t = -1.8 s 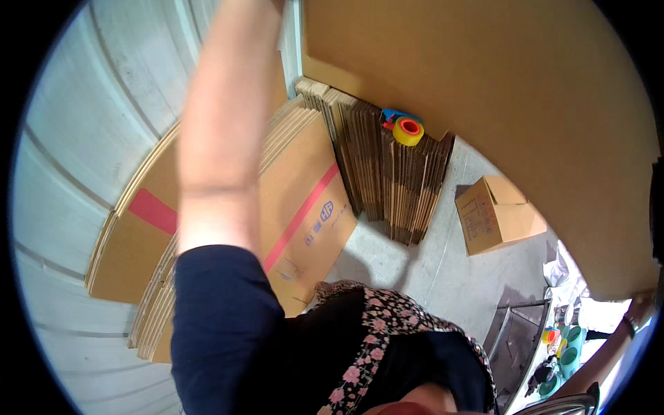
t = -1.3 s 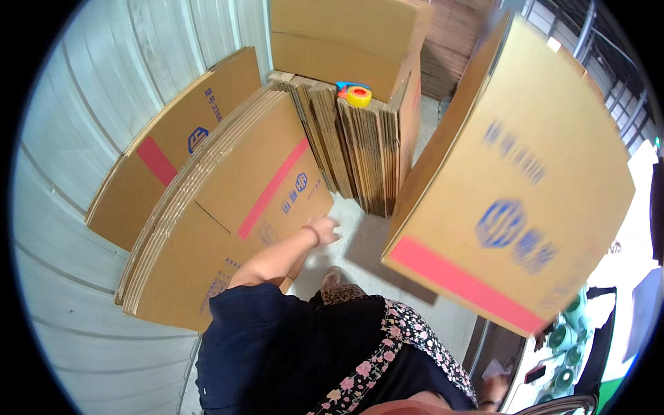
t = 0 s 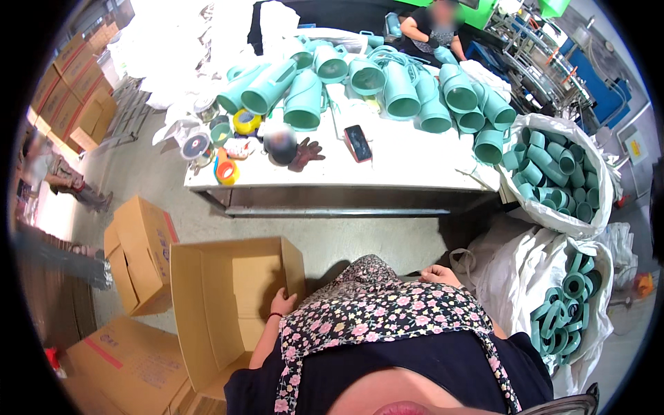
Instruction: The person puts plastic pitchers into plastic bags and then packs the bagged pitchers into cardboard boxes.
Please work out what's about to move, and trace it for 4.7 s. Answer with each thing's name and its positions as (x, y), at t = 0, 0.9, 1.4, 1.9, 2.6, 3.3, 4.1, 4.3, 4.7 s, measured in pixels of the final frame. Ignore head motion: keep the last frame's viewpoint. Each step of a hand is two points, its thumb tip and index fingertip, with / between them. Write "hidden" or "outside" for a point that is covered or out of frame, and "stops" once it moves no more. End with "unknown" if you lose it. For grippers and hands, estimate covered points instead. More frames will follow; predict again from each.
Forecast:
open cardboard box: (237, 306) (232, 202) stops
teal plastic pitcher: (365, 73) (365, 73) (365, 71) (368, 66) (475, 73) (496, 101) (403, 70) (419, 80) (453, 81)
teal plastic pitcher: (299, 54) (299, 54) (299, 49) (312, 40) (375, 95) (398, 98) stops
teal plastic pitcher: (330, 62) (330, 62) (330, 62) (336, 62) (344, 83) (378, 105) stops
teal plastic pitcher: (239, 88) (239, 88) (239, 88) (239, 88) (239, 88) (239, 88) (272, 44) (301, 84) (294, 84)
teal plastic pitcher: (268, 86) (268, 86) (268, 86) (268, 86) (268, 86) (268, 86) (309, 54) (360, 93) (354, 101)
left hand: (297, 295)/(284, 288) (312, 56)/(306, 55) (316, 48)/(308, 45) (319, 65)/(323, 54) (358, 111)/(350, 108) (235, 123)/(217, 124) (277, 71)/(269, 68) (325, 117)/(319, 112) (316, 113)/(310, 113)
right hand: (426, 273)/(424, 276) (386, 95)/(390, 85) (368, 83)/(372, 80) (368, 69)/(370, 67) (506, 102)/(508, 98) (530, 123)/(529, 121) (428, 83)/(428, 78) (449, 92)/(451, 89) (483, 107)/(487, 105)

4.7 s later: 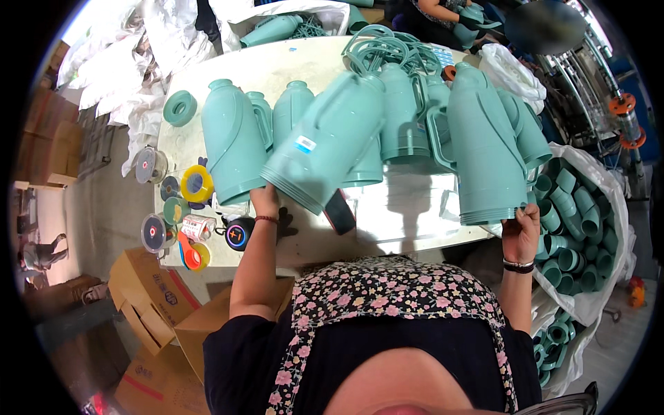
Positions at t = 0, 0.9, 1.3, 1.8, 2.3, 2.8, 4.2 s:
open cardboard box: (213, 327) (213, 327) (213, 327) (213, 327) (288, 354) (291, 335) (291, 335)
teal plastic pitcher: (486, 145) (448, 153) (442, 157) (467, 191) (481, 263) (479, 312) (464, 293)
teal plastic pitcher: (233, 140) (261, 174) (246, 172) (240, 160) (303, 241) stops
teal plastic pitcher: (327, 140) (339, 148) (343, 166) stops
left hand: (273, 175)/(267, 170) (256, 168)/(254, 162) (236, 170)/(223, 163) (242, 164)/(236, 162) (289, 324)/(260, 324) (421, 323)/(418, 309) (452, 276)/(448, 248)
right hand: (520, 211)/(527, 210) (489, 198)/(496, 196) (483, 194)/(490, 192) (503, 235)/(510, 234) (530, 281)/(535, 274) (471, 316)/(469, 309) (476, 269)/(481, 249)

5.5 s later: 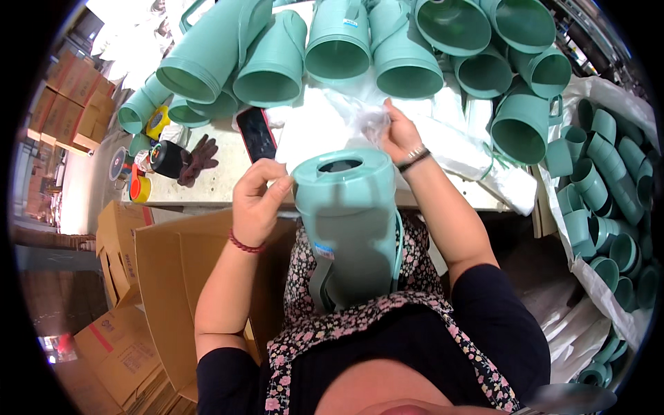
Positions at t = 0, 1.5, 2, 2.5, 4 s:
teal plastic pitcher: (351, 233) (279, 285) (262, 247) hidden hidden
teal plastic pitcher: (519, 21) (519, 21) (519, 21) (506, 1) (422, 233)
round teal pitcher base: (342, 173) (256, 277) hidden hidden hidden
clear plastic bag: (361, 114) (260, 296) (265, 246) hidden hidden
left hand: (291, 194)/(293, 173) (251, 376)/(217, 345) (257, 258)/(231, 245) (247, 225)/(240, 213) (439, 171)/(452, 132)
right hand: (385, 103)/(373, 110) (243, 324)/(242, 288) (293, 266)/(283, 243) outside unknown

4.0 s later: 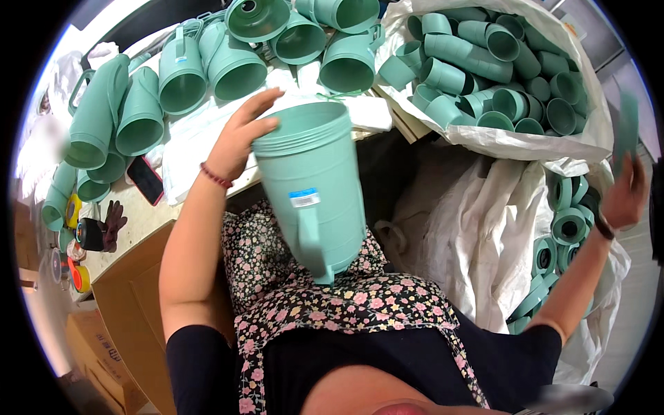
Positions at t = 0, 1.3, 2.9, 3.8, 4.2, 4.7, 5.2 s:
teal plastic pitcher: (311, 192) (283, 190) (219, 202) (230, 206) (281, 213) (155, 346) (190, 281)
round teal pitcher base: (626, 133) (261, 109) (200, 173) (214, 160) (269, 154) hidden hidden
clear plastic bag: hidden hidden (233, 119) (205, 113) (285, 208) (155, 340) (193, 280)
left hand: (273, 121)/(280, 91) (229, 111)/(229, 103) (183, 179)/(187, 180) (114, 154)/(124, 155) (272, 331)/(275, 325) (190, 394)/(160, 381) (190, 287)/(170, 287)
right hand: (624, 161)/(629, 157) (305, 88)/(300, 85) (247, 86)/(233, 98) (298, 96)/(296, 78) (340, 224)/(331, 220) (135, 317)/(118, 286) (237, 189)/(237, 182)

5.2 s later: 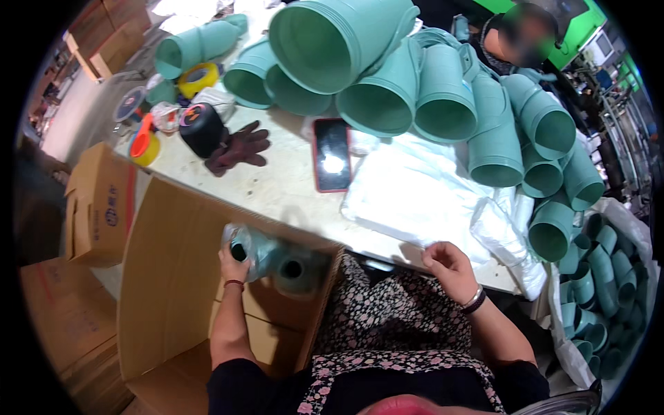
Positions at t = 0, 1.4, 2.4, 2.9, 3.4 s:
teal plastic pitcher: (342, 36) (437, 261) (468, 317) (396, 288) (411, 302)
teal plastic pitcher: (252, 252) hidden (271, 277) stops
round teal pitcher base: hidden hidden (544, 285) (418, 242) (427, 265)
clear plastic bag: (254, 252) hidden (270, 277) stops
left hand: (249, 258)/(229, 240) (539, 238)/(533, 228) (506, 314)/(528, 263) (365, 214)/(374, 213) (381, 265)/(387, 273)

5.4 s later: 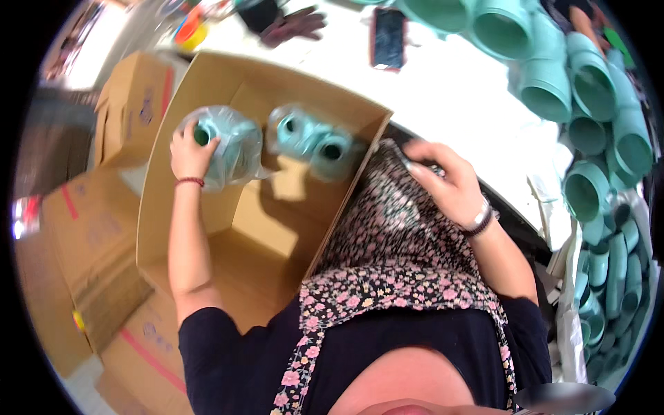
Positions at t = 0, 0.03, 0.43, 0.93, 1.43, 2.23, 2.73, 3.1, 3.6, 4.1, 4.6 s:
teal plastic pitcher: (220, 145) (232, 133) (255, 148) hidden hidden (273, 129) (273, 129) (273, 129) (273, 129) (273, 129) hidden
teal plastic pitcher: (630, 130) (630, 130) (630, 130) (571, 217) (493, 209) (528, 267) (546, 255) (520, 250) (440, 182) (483, 174) (490, 180)
round teal pitcher base: hidden hidden hidden hidden outside (592, 219) (589, 209) (560, 193) (418, 101) (486, 128) (503, 132)
clear plastic bag: (226, 147) (238, 136) (254, 148) hidden hidden (269, 133) (269, 133) (269, 133) (269, 133) (269, 133) hidden
left hand: (216, 138)/(194, 119) (224, 130)/(203, 113) (245, 147)/(232, 136) (552, 174)/(590, 140) (567, 118)/(562, 119) (581, 144)/(572, 142) (535, 225)/(567, 156) (522, 200)/(536, 152) (315, 50)/(341, 56) (465, 103)/(461, 99) (456, 22)/(460, 27)
right hand: (417, 175)/(415, 161) (439, 178)/(437, 167) (644, 176)/(635, 169) (583, 275)/(591, 263) (487, 409)/outside (608, 235)/(600, 205) (555, 259)/(605, 212) (540, 213)/(574, 188) (492, 182)/(484, 149) (538, 95)/(525, 83) (581, 128)/(568, 116)

